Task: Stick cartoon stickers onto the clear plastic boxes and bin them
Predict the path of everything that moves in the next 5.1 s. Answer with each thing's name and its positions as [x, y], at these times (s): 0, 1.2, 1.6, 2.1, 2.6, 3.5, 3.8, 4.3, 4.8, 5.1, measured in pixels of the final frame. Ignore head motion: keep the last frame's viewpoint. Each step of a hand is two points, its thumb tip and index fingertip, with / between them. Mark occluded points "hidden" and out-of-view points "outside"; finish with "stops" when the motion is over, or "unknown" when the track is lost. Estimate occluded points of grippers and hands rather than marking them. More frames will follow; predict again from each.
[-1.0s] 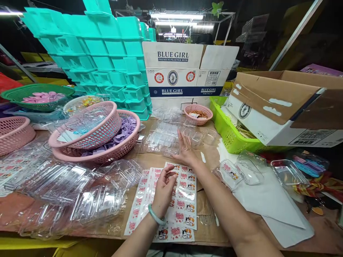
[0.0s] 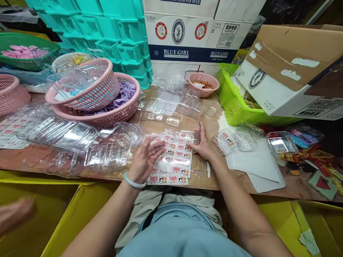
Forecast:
clear plastic box: [163, 141] [177, 163] [177, 164] [177, 164] [177, 164] [244, 134] [228, 139] stops
cartoon sticker: [200, 129] [183, 164] [182, 165] [180, 165] [179, 165] [244, 136] [228, 139] stops
left hand: [150, 137]/[157, 138] [169, 160]/[171, 154] [169, 160]/[171, 154] [176, 167]/[172, 155] [177, 169]/[172, 155] [205, 181]/[206, 166] [160, 161]/[159, 155] [162, 167]/[159, 166] [166, 171]/[169, 170] [164, 171]/[166, 172]
right hand: [186, 145]/[201, 120] [176, 166]/[179, 170] [175, 166]/[178, 170] [176, 165]/[178, 169] [185, 162]/[189, 170] [242, 137]/[258, 132] [187, 164]/[189, 150] [166, 169]/[161, 163] [165, 165]/[160, 164] [162, 170]/[160, 162]

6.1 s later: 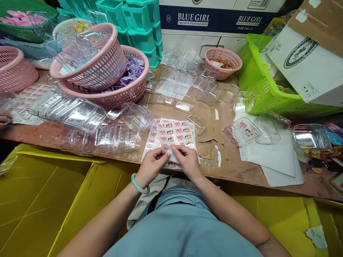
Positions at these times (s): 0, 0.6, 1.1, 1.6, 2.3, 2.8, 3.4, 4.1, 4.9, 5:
clear plastic box: [197, 125] [197, 125] [194, 126] [192, 138] [185, 147] [185, 146] [185, 161] [190, 163] [189, 151] [190, 151]
cartoon sticker: [175, 151] [200, 139] [223, 129] [222, 115] [194, 147] [189, 146] [204, 138] [201, 141] [194, 151] [194, 151]
left hand: [173, 154]/[168, 160] [169, 149]/[178, 149] [192, 132]/[196, 121] [198, 136]/[197, 127] [179, 142]/[184, 134] [178, 141]/[183, 134] [172, 144]/[188, 145] [181, 148]/[197, 143] [186, 144]/[189, 140] [186, 144]/[188, 140]
right hand: [172, 148]/[169, 148] [175, 155]/[169, 146] [227, 126]/[225, 127] [206, 139]/[221, 120] [196, 144]/[197, 148] [192, 144]/[192, 148] [208, 132]/[207, 135] [208, 134]/[209, 128] [197, 146]/[197, 147] [196, 147]/[195, 148]

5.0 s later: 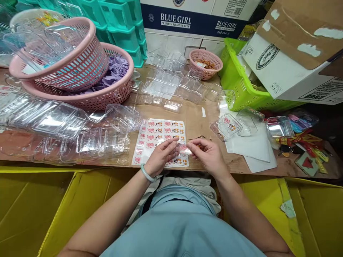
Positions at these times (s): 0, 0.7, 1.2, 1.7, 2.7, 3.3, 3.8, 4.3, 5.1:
clear plastic box: [181, 150] [180, 149] [180, 148] [190, 149] [219, 137] [208, 142] [202, 144] [203, 146] [199, 147]
cartoon sticker: [184, 148] [183, 148] [182, 149] [190, 149] [220, 138] [208, 143] [203, 145] [204, 146] [200, 148]
left hand: [177, 143]/[179, 139] [177, 142]/[179, 139] [182, 148]/[179, 140] [183, 148]/[179, 140] [217, 134]/[211, 125] [203, 138]/[201, 131] [196, 140]/[195, 132] [197, 140]/[194, 132] [195, 145]/[191, 136]
right hand: [186, 145]/[186, 146] [186, 144]/[185, 147] [187, 145]/[184, 147] [205, 143]/[209, 134] [225, 134]/[223, 126] [227, 133]/[210, 132] [217, 152]/[210, 135] [216, 154]/[208, 137] [208, 147]/[204, 139]

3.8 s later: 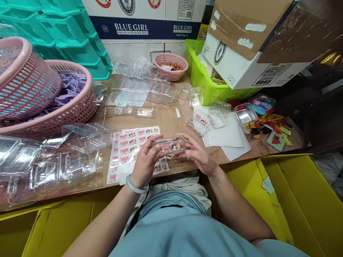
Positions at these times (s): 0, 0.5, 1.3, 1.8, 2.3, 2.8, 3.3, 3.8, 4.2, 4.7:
left hand: [161, 144]/[162, 136] [162, 145]/[163, 136] [164, 149]/[163, 140] [163, 148]/[162, 140] [165, 150]/[163, 145] [166, 149]/[158, 140] [172, 155]/[162, 143] [169, 150]/[161, 143] [167, 149]/[159, 143] [166, 149]/[159, 143]
right hand: [185, 152]/[178, 135] [184, 154]/[178, 138] [178, 148]/[176, 140] [180, 153]/[176, 140] [178, 147]/[173, 138] [185, 144]/[184, 142] [180, 141]/[181, 143] [178, 146]/[178, 148] [175, 151]/[174, 155] [173, 143]/[175, 146]

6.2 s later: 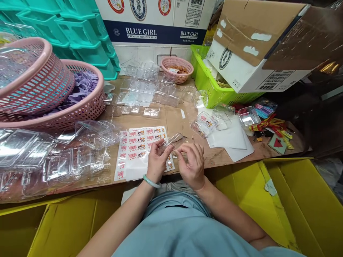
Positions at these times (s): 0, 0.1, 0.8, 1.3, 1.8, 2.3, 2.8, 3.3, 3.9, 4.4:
clear plastic box: [173, 143] [173, 143] [172, 144] [173, 143] [173, 144] [175, 144] [222, 107] [211, 117] stops
cartoon sticker: [174, 145] [174, 145] [173, 145] [174, 144] [175, 144] [177, 144] [225, 107] hidden hidden hidden
cartoon sticker: hidden hidden hidden hidden hidden hidden hidden hidden [147, 157] [149, 144]
left hand: [172, 146]/[165, 141] [172, 146]/[165, 141] [171, 146]/[165, 141] [172, 145]/[165, 140] [173, 146]/[166, 140] [171, 147]/[166, 140] [204, 146]/[199, 133] [132, 157]/[129, 151] [145, 162]/[149, 159] [145, 165]/[145, 158]
right hand: [178, 150]/[178, 153] [181, 146]/[181, 148] [178, 144]/[178, 147] [180, 139]/[180, 144] [180, 138]/[183, 144] [185, 134]/[180, 136] [221, 115]/[233, 109] [150, 187]/[146, 157] [143, 161]/[140, 156] [156, 141]/[153, 144]

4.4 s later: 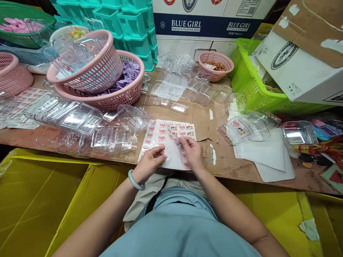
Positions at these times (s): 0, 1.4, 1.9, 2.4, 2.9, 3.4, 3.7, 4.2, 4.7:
clear plastic box: [180, 107] [180, 106] [183, 133] [179, 143] [180, 144] [180, 144] [181, 145] [179, 144] [191, 143]
cartoon sticker: [175, 138] [188, 94] [221, 112] [187, 140] [181, 147] [180, 146] [181, 145] [182, 145] [201, 146]
left hand: [169, 156]/[169, 150] [178, 125]/[177, 122] [177, 130]/[177, 130] [170, 139]/[175, 136] [169, 139]/[175, 136] [169, 139]/[175, 136] [170, 139]/[175, 136] [179, 146]/[176, 136] [197, 150]/[191, 136]
right hand: [182, 136]/[178, 139] [183, 106]/[186, 88] [189, 135]/[219, 113] [193, 139]/[192, 140] [182, 145]/[183, 149] [180, 144]/[181, 148] [180, 144]/[181, 149] [181, 146]/[183, 148] [202, 145]/[203, 134]

